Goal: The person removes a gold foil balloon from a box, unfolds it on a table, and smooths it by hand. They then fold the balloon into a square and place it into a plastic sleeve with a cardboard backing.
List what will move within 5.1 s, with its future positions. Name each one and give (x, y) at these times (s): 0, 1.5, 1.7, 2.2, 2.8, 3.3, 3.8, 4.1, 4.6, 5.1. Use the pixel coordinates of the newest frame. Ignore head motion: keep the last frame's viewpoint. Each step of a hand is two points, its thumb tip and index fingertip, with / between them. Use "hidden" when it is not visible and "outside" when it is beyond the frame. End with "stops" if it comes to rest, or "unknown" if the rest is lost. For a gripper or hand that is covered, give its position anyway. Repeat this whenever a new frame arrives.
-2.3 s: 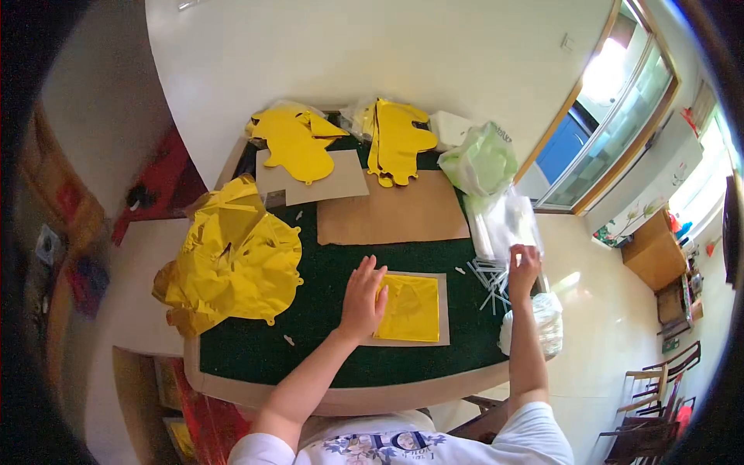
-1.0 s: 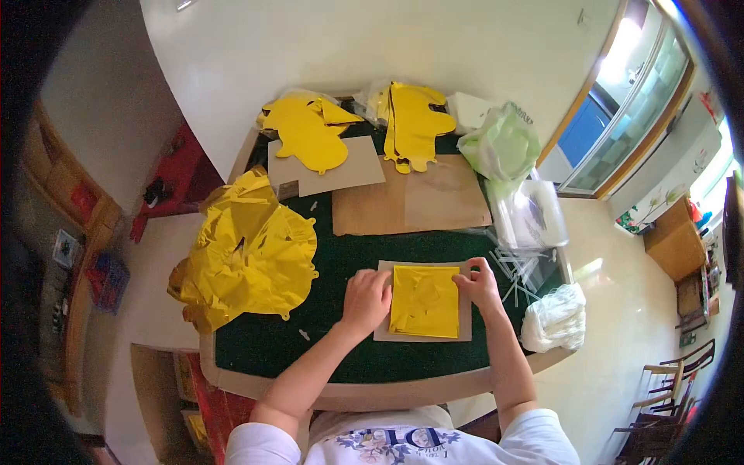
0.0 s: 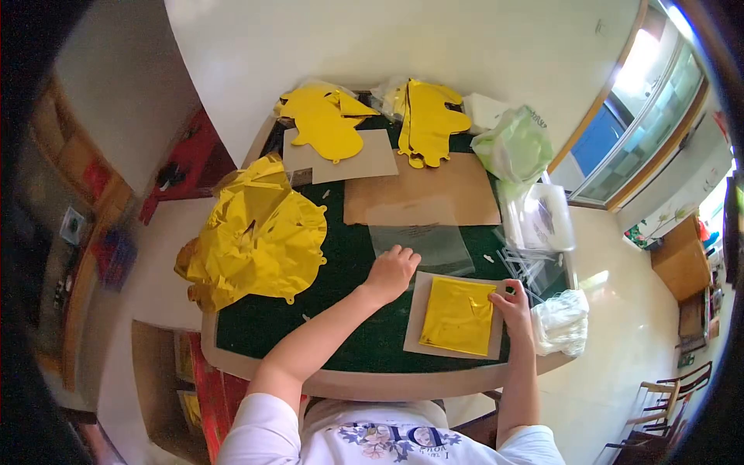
folded gold foil balloon: (458, 316) (424, 317) (423, 317) (418, 321) (412, 325) (412, 325) (412, 325) (412, 325) (412, 325) (396, 306)
cardboard backing card: (456, 317) (425, 318) (405, 341) (405, 341) (405, 341) (405, 341) (405, 341) (405, 341) (405, 341) (398, 320)
clear plastic sleeve: (418, 238) (423, 252) (421, 244) (421, 245) (420, 250) (420, 261) (416, 285) (413, 314) (401, 314) (400, 309)
left hand: (411, 269)/(411, 264) (377, 273)/(378, 264) (384, 289)/(387, 278) (388, 284)/(388, 281) (382, 278)/(382, 268) (369, 277)/(367, 267) (366, 308)/(367, 310) (366, 338)/(365, 340) (383, 376)/(387, 365) (402, 380)/(405, 364)
right hand: (490, 296)/(500, 284) (447, 296)/(447, 282) (414, 321)/(410, 301) unknown

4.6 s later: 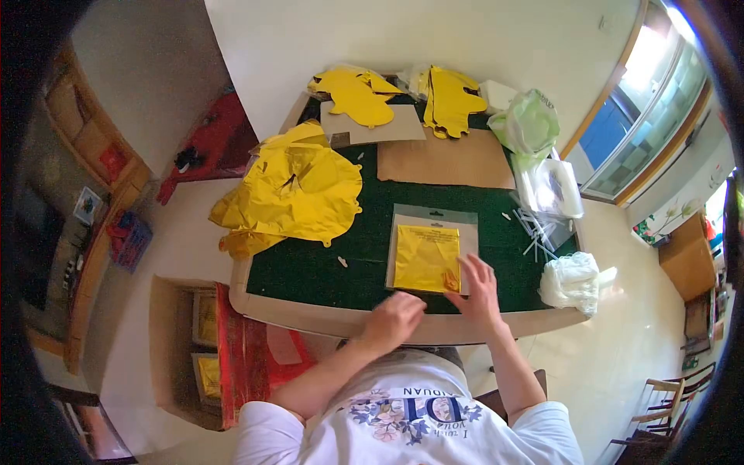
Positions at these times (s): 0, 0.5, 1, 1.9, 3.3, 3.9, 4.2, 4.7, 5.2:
folded gold foil balloon: (427, 258) (426, 251) (419, 240) (423, 238) (421, 238) (421, 238) (421, 238) (421, 238) (413, 242)
cardboard backing card: (434, 256) (433, 248) (424, 236) (429, 235) (428, 239) (428, 239) (428, 239) (428, 239) (418, 240)
clear plastic sleeve: (434, 250) (433, 245) (424, 240) (429, 241) (431, 241) (427, 242) (426, 243) (428, 242) (419, 245)
white plastic straw: hidden hidden hidden hidden (468, 270) (461, 267) (458, 251) (458, 248) (448, 244)
white plastic straw: hidden hidden hidden hidden (505, 261) (505, 261) (505, 261) (530, 242) hidden
left hand: (415, 314)/(419, 301) (432, 320)/(435, 303) (434, 321)/(434, 303) (444, 320)/(444, 294) (451, 309)/(454, 288) (451, 309)/(454, 287) (449, 308)/(451, 289) (443, 298)/(446, 279) (443, 301)/(445, 287)
right hand: (456, 289)/(465, 255) (437, 287)/(433, 253) (433, 275)/(428, 244) (433, 271)/(416, 240) (476, 279)/(479, 275) (468, 289)/(472, 283) (459, 277)/(465, 272) (501, 259)/(502, 246) (467, 258)/(471, 254)

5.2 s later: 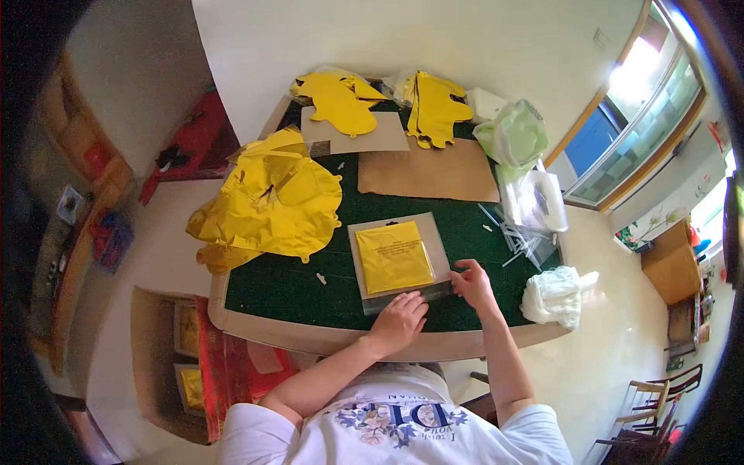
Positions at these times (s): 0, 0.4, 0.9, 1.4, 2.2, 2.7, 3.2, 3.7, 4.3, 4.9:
left hand: (424, 320)/(426, 306) (439, 302)/(437, 300) (404, 294)/(399, 293) (438, 300)/(435, 297) (343, 253)/(339, 253) (439, 295)/(437, 293) (428, 297)/(424, 297) (414, 290)/(411, 288) (160, 218)/(163, 216) (374, 300)/(377, 289)
right hand: (449, 275)/(453, 270) (448, 282)/(448, 290) (450, 281)/(450, 288) (443, 283)/(443, 290) (442, 281)/(444, 288) (442, 282)/(442, 289) (437, 283)/(437, 291) (437, 283)/(438, 289) (439, 282)/(440, 283) (452, 296)/(457, 275)

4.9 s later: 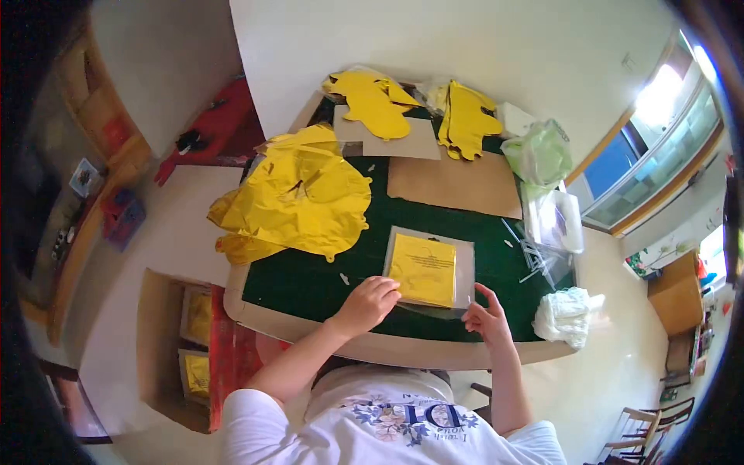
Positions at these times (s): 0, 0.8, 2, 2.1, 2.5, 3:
left hand: (396, 305)/(401, 295) (389, 305)/(388, 301) (391, 292)/(388, 289) (390, 291)/(388, 288) (386, 281)/(387, 275) (402, 308)/(411, 291)
right hand: (470, 308)/(477, 287) (462, 325)/(453, 314) (459, 301)/(463, 299) (458, 300)/(463, 297) (469, 294)/(470, 285) (444, 314)/(440, 295)

